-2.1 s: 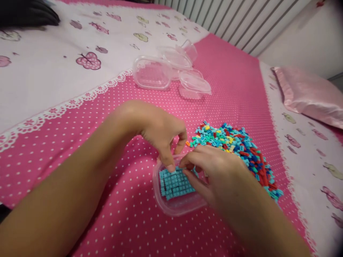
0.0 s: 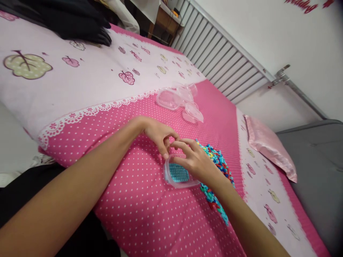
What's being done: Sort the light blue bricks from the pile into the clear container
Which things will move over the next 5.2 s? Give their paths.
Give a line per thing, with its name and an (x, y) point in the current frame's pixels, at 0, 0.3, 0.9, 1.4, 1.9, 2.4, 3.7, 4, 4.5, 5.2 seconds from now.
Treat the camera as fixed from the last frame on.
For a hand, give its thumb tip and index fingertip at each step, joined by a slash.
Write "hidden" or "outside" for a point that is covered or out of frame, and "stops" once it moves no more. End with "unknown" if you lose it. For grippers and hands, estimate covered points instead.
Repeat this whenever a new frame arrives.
clear plastic container with rows of light blue bricks: (182, 172) (182, 172) (182, 171) (184, 171) (185, 181) (183, 182) (185, 189) (185, 188) (185, 189) (185, 185)
small light blue brick: hidden hidden hidden (190, 164) (190, 169) (183, 170) (177, 178) (177, 179) (177, 180) hidden
left hand: (167, 163)/(177, 152) (168, 162)/(175, 151) (167, 162)/(174, 151) (178, 171)/(188, 156) (183, 166)/(186, 162) (184, 157)/(178, 157) (180, 166)/(169, 165) (180, 166)/(169, 165) (178, 165)/(169, 165) (176, 164)/(170, 163)
right hand: (175, 158)/(170, 160) (181, 158)/(176, 160) (181, 159)/(175, 159) (192, 164)/(191, 162) (191, 170)/(189, 166) (186, 173)/(183, 171) (179, 178)/(178, 181) (180, 176)/(179, 181) (183, 174)/(179, 178) (213, 165)/(211, 161)

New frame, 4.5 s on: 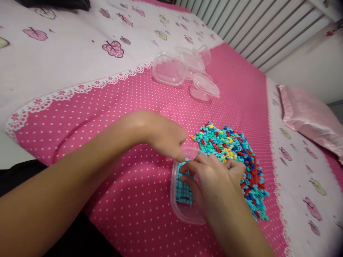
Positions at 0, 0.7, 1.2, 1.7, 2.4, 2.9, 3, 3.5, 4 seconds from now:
small light blue brick: hidden hidden hidden (213, 150) (183, 167) hidden hidden hidden (185, 166)
left hand: (179, 158)/(168, 156) (177, 156)/(170, 153) (177, 156)/(169, 152) (179, 158)/(169, 155) (178, 164)/(171, 164) (179, 165)/(170, 163) (180, 166)/(170, 162) (180, 167)/(169, 162) (178, 166)/(169, 163)
right hand: (187, 167)/(183, 172) (230, 154)/(227, 148) (214, 153)/(211, 151) (220, 149)/(212, 148) (189, 167)/(185, 172) (187, 167)/(182, 175) (187, 167)/(181, 174) (187, 170)/(183, 179) (190, 169)/(181, 170)

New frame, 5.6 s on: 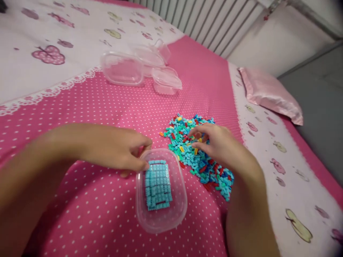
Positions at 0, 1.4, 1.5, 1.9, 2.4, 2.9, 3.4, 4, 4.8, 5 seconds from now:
small light blue brick: hidden (156, 176) (158, 175) (160, 176) hidden hidden hidden hidden (151, 169) (151, 169)
right hand: (195, 144)/(188, 139) (166, 170)/(159, 181) (165, 173)/(158, 182) (167, 173)/(163, 181) (165, 172)/(158, 182) (163, 174)/(160, 187) (164, 173)/(157, 179) (162, 174)/(153, 177) (155, 177)/(147, 179) (157, 178)/(150, 180)

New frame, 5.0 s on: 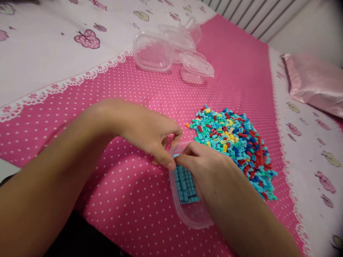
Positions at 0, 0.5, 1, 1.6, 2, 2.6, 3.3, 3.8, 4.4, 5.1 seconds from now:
clear plastic container with rows of light blue bricks: (192, 187) (194, 184) (193, 180) (202, 183) (220, 199) (219, 195) (224, 196) (226, 194) (227, 190) (228, 190)
small light blue brick: hidden hidden hidden hidden hidden hidden hidden (245, 163) (234, 179) (228, 185)
left hand: (167, 164)/(163, 154) (172, 165)/(166, 151) (164, 148)/(162, 130) (192, 194)/(190, 154) (212, 226)/(200, 170) (199, 208)/(208, 198) (222, 225)/(225, 212) (220, 211)/(218, 205) (232, 214)/(223, 194) (230, 213)/(223, 195)
right hand: (182, 167)/(173, 167) (200, 154)/(187, 159) (266, 121)/(254, 115) (245, 156)/(233, 152) (224, 161)/(217, 160) (227, 162)/(218, 159) (229, 161)/(224, 160) (253, 163)/(254, 166) (249, 185)/(235, 183) (240, 180)/(235, 194)

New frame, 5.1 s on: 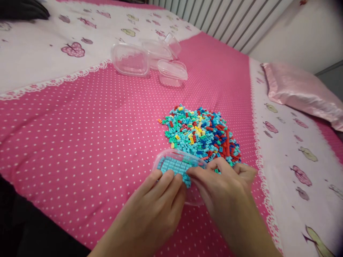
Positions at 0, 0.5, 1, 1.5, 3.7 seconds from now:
clear plastic container with rows of light blue bricks: (182, 177) (181, 177) (168, 180) (166, 185) (179, 185)
left hand: (180, 198)/(184, 185) (180, 195)/(184, 184) (167, 201)/(174, 195) (168, 212)/(171, 204) (193, 183)/(191, 169)
right hand: (196, 168)/(193, 184) (195, 170)/(189, 182) (210, 152)/(198, 148) (192, 156)/(189, 153) (197, 153)/(191, 158)

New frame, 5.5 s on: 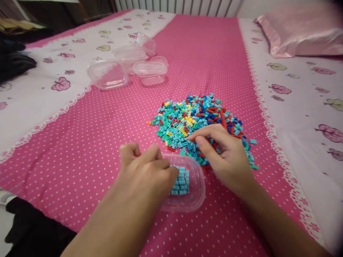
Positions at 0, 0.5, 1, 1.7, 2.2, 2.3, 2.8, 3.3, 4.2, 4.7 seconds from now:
small light blue brick: hidden (172, 143) (172, 140) hidden hidden hidden (186, 176) (189, 177) (186, 180) hidden
left hand: (180, 173)/(177, 156) (170, 145)/(170, 148) (172, 143)/(171, 144) (181, 168)/(169, 188) (180, 167)/(168, 186) (180, 167)/(169, 187) (178, 175)/(173, 190) (179, 183)/(176, 192) (185, 177)/(172, 194) unknown
right hand: (198, 137)/(190, 141) (186, 145)/(182, 140) (186, 144)/(181, 139) (186, 144)/(179, 139) (187, 144)/(179, 141) stops

